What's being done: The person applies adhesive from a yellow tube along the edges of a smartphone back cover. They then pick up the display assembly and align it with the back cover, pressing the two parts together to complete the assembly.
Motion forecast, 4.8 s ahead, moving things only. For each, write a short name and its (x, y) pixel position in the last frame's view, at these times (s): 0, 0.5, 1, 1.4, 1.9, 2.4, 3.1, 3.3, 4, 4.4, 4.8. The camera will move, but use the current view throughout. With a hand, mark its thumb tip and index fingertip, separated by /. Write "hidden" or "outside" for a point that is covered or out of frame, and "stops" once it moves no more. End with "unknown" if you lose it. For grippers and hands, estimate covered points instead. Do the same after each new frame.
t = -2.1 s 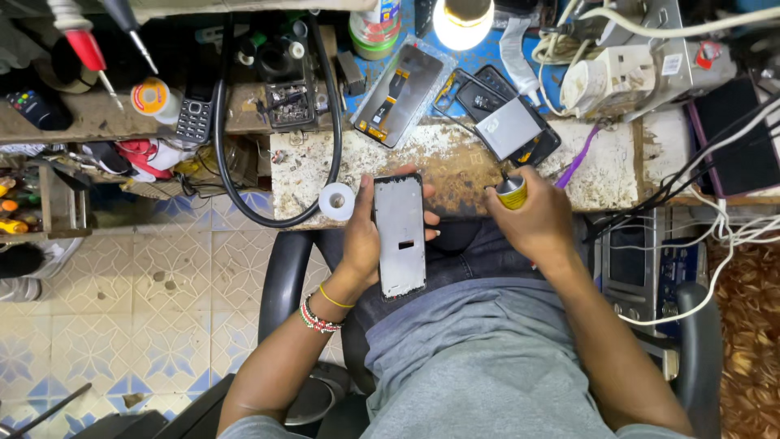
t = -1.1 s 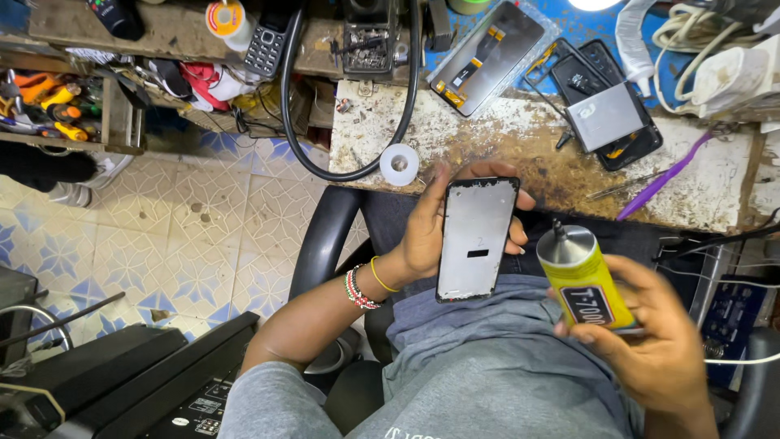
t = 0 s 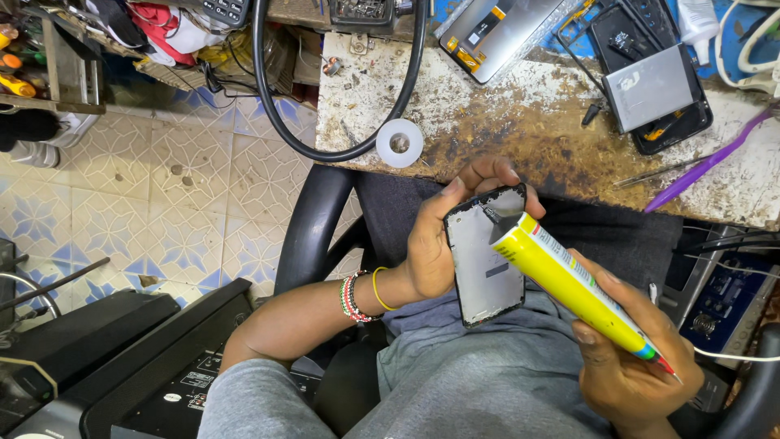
yellow adhesive tube: (574, 290) (569, 289) (567, 288) (565, 288) (562, 289) stops

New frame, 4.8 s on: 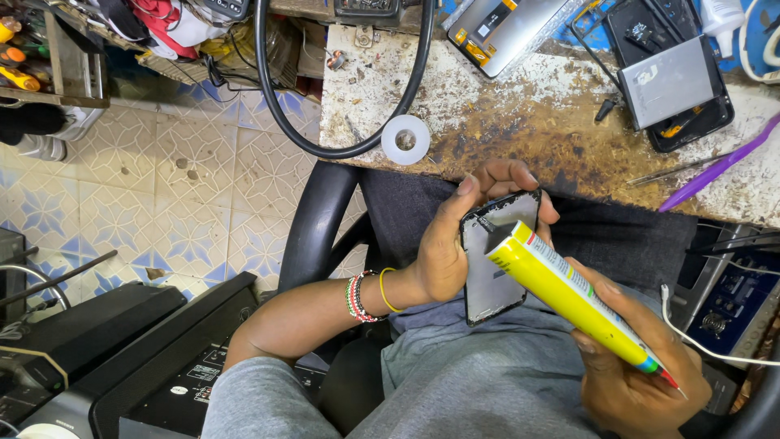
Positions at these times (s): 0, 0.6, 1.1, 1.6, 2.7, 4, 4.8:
black phone frame with silver inner plate: (490, 262) (488, 265) (495, 249) (496, 248) (497, 274) (509, 268) (508, 266)
yellow adhesive tube: (573, 299) (567, 300) (566, 303) (567, 307) (679, 284) (633, 295) (626, 304)
left hand: (474, 188)/(528, 195) (478, 188)/(530, 194) (479, 186)/(530, 193) (482, 186)/(529, 193) (491, 205)/(570, 216) (517, 197)/(581, 213) (514, 197)/(579, 212)
right hand: (584, 332)/(603, 291) (581, 329)/(598, 288) (581, 335)/(597, 290) (581, 336)/(593, 297) (715, 338)/(732, 294) (647, 337)/(685, 307) (637, 343)/(670, 313)

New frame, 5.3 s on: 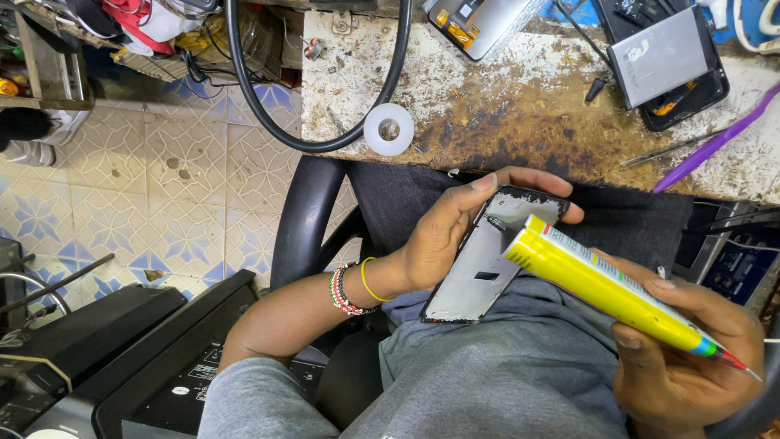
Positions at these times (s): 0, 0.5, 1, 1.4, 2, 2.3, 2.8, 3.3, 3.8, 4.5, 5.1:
yellow adhesive tube: (612, 289) (613, 289) (612, 290) (609, 291) (601, 296) (605, 290) (600, 295) (597, 295) (592, 298) stops
right hand: (626, 326)/(655, 294) (629, 329)/(657, 296) (626, 327)/(659, 294) (626, 327)/(655, 296) (619, 332)/(642, 299) (624, 329)/(651, 298) (620, 335)/(642, 300) (619, 340)/(638, 301) (616, 344)/(636, 301) stops

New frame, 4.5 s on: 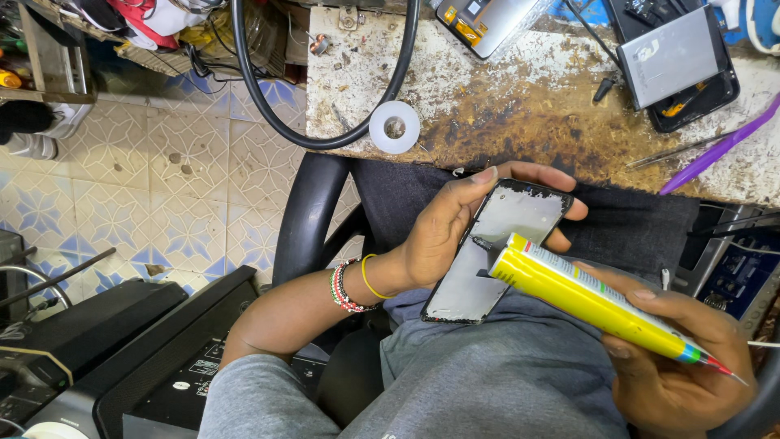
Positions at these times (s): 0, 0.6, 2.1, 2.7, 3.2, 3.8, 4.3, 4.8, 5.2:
yellow adhesive tube: (597, 302) (595, 304) (587, 306) (580, 308) (577, 312) (577, 309) (574, 309) (569, 313) (568, 313)
left hand: (496, 178)/(565, 192) (494, 176)/(563, 189) (493, 173)/(562, 187) (490, 170)/(561, 184) (489, 169)/(562, 182) (486, 169)/(560, 183) stops
right hand: (617, 345)/(640, 305) (617, 348)/(640, 307) (614, 348)/(629, 310) (604, 351)/(620, 311) (598, 354)/(614, 321) (600, 353)/(616, 315) (596, 353)/(613, 316) (589, 353)/(603, 315) (592, 356)/(603, 315)

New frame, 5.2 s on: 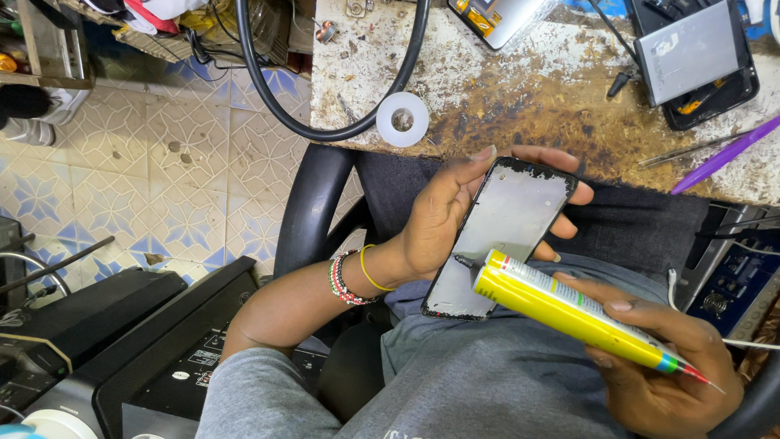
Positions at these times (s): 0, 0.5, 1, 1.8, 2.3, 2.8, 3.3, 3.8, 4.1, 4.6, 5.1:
black phone frame with silver inner plate: (498, 239) (498, 238) (499, 238) (498, 236) (495, 233) (493, 231) (492, 230) (492, 230) (491, 227) stops
yellow adhesive tube: (578, 313) (575, 317) (574, 316) (567, 321) (564, 321) (564, 321) (562, 322) (559, 324) stops
left hand: (493, 161)/(573, 173) (493, 160)/(571, 172) (493, 159)/(571, 171) (490, 158)/(570, 170) (486, 152)/(568, 164) (484, 149)/(564, 161) (480, 146)/(562, 159) (480, 146)/(562, 159) stops
right hand: (602, 358)/(615, 317) (602, 360)/(613, 317) (600, 361)/(611, 318) (594, 364)/(604, 329) (586, 361)/(599, 328) (591, 360)/(598, 326) (587, 362)/(596, 329) (583, 364)/(591, 332) (577, 365)/(584, 337) (576, 361)/(586, 335) (577, 367)/(582, 334)

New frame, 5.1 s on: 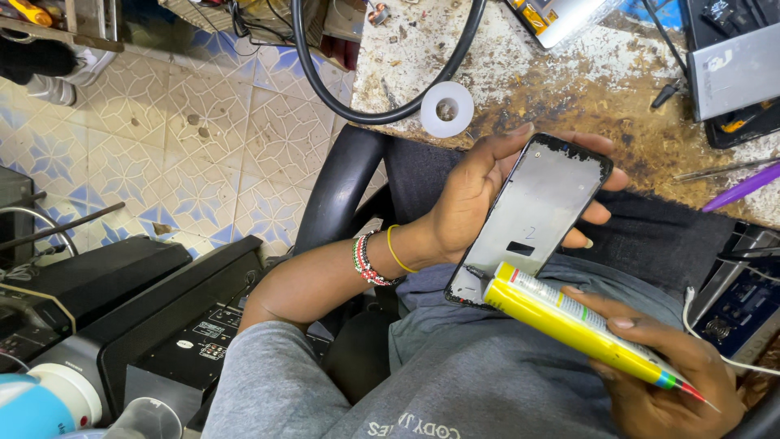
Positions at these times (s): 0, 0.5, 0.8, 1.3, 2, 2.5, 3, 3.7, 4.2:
yellow adhesive tube: (581, 328) (581, 327) (582, 328) (580, 329) (575, 333) (572, 334) (566, 338) (570, 335) (563, 341)
right hand: (602, 370)/(611, 337) (599, 371)/(610, 336) (601, 367)/(611, 337) (598, 368)/(611, 338) (596, 367)/(608, 343) (592, 368)/(607, 344) (588, 365)/(599, 346) (593, 366)/(603, 343) (586, 370)/(597, 349)

